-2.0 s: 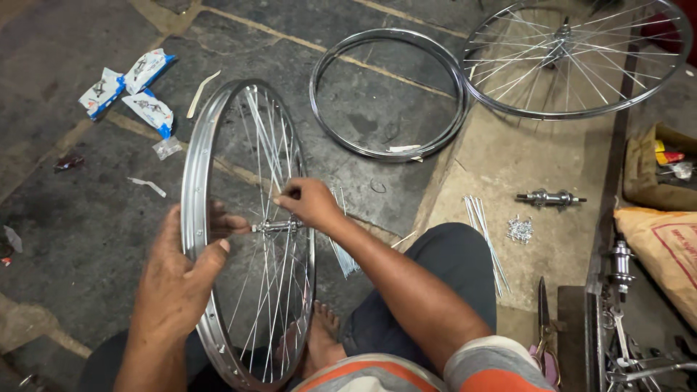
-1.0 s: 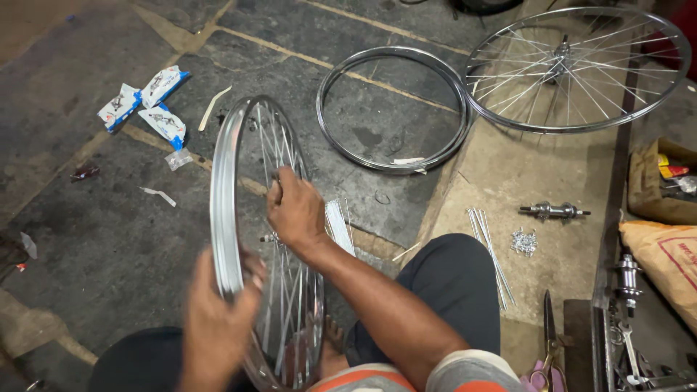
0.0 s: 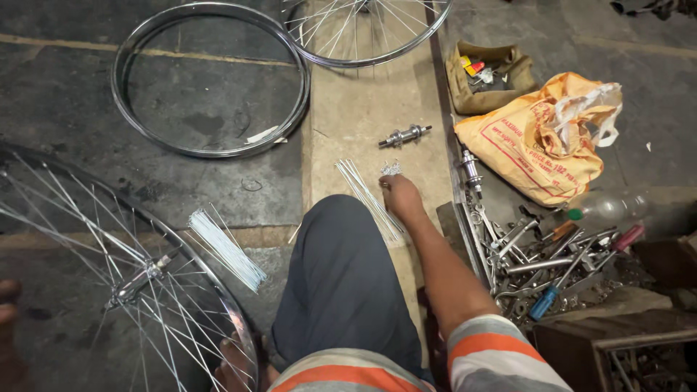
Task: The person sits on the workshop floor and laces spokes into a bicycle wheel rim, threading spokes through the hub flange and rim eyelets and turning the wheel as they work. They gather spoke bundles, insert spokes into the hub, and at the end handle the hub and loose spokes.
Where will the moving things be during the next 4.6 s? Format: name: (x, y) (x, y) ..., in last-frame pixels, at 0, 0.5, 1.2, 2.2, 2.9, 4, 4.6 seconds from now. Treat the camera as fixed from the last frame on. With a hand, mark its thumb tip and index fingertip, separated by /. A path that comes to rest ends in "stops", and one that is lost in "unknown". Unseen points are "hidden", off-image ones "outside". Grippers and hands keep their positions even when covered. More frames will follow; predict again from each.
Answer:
spoked bicycle wheel: (125, 285) (99, 286) (106, 302) (89, 325) (89, 296) (101, 292) (135, 281)
left hand: (18, 304)/(30, 261) (56, 341)/(40, 303) (94, 306)/(93, 278) (101, 303)/(91, 266) (92, 264)/(110, 227) (102, 260)/(110, 229) (76, 277)/(103, 251)
right hand: (387, 186)/(384, 180) (385, 182)/(387, 183) (371, 164)/(373, 158) (67, 328)/(33, 322) (61, 301)/(54, 289) (56, 315)/(45, 300) (199, 238)/(200, 228)

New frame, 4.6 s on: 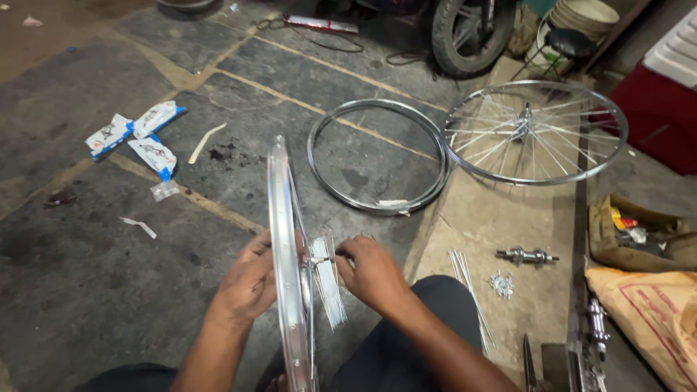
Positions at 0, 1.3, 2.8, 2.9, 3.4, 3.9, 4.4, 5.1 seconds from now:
spoked bicycle wheel: (294, 267) (293, 247) outside outside outside outside outside outside
bare chrome wheel rim: (378, 155) (378, 155) (378, 155) (378, 155) (378, 155) (378, 155) (378, 155) (358, 171)
left hand: (277, 245)/(294, 236) (245, 192)/(263, 184) unknown
right hand: (340, 259)/(342, 252) (314, 286)/(335, 232) outside outside outside outside (410, 293)/(415, 278) (403, 287)/(411, 282)

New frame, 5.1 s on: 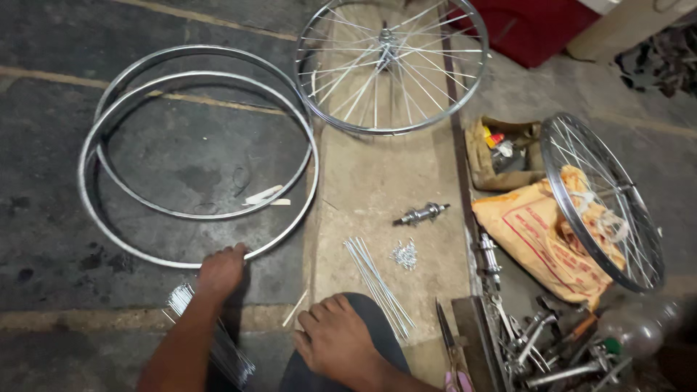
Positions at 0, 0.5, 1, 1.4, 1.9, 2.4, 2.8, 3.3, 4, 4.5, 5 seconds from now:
bare chrome wheel rim: (198, 169) (146, 235) (132, 366) (110, 356) (126, 329) (114, 364) stops
chrome wheel hub: (421, 215) (421, 215) (421, 215) (421, 215) (415, 217) (353, 245) (169, 349) (96, 363) (109, 364) stops
handful of steel spokes: hidden hidden hidden hidden hidden hidden hidden (228, 312) (229, 311) (240, 298) (236, 278)
left hand: (242, 258)/(242, 251) (207, 325)/(209, 318) outside (248, 382)/(249, 378) (261, 376)/(247, 361) (229, 362)/(233, 354) (155, 342)/(184, 336) (123, 367)/(109, 350) (134, 373)/(121, 351) (134, 372)/(121, 351) (132, 370)/(116, 348)
right hand: (297, 338)/(305, 324) (297, 342)/(308, 332) (297, 348)/(304, 331) (319, 336)/(320, 327) (424, 214)/(419, 206) (361, 248)/(352, 229) (206, 322)/(174, 311) (222, 311)/(230, 301) (216, 305)/(226, 296) (226, 292)/(231, 287) (220, 262)/(215, 257)

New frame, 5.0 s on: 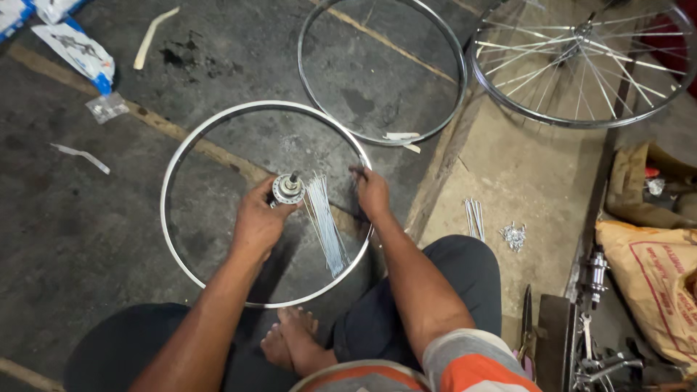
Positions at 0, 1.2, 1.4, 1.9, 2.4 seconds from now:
chrome wheel hub: (288, 189) (289, 189) (275, 187) (301, 190) (369, 205)
handful of steel spokes: (363, 187) (370, 155) (348, 215) (495, 201) (479, 252)
left hand: (301, 204)/(295, 184) (300, 199)/(295, 174) (287, 199)/(277, 173) (298, 205)/(292, 183) (356, 216)/(351, 189)
right hand: (357, 168)/(354, 163) (364, 165)/(370, 165) (341, 202)/(347, 199) (491, 204)/(492, 202) (488, 250)/(490, 249)

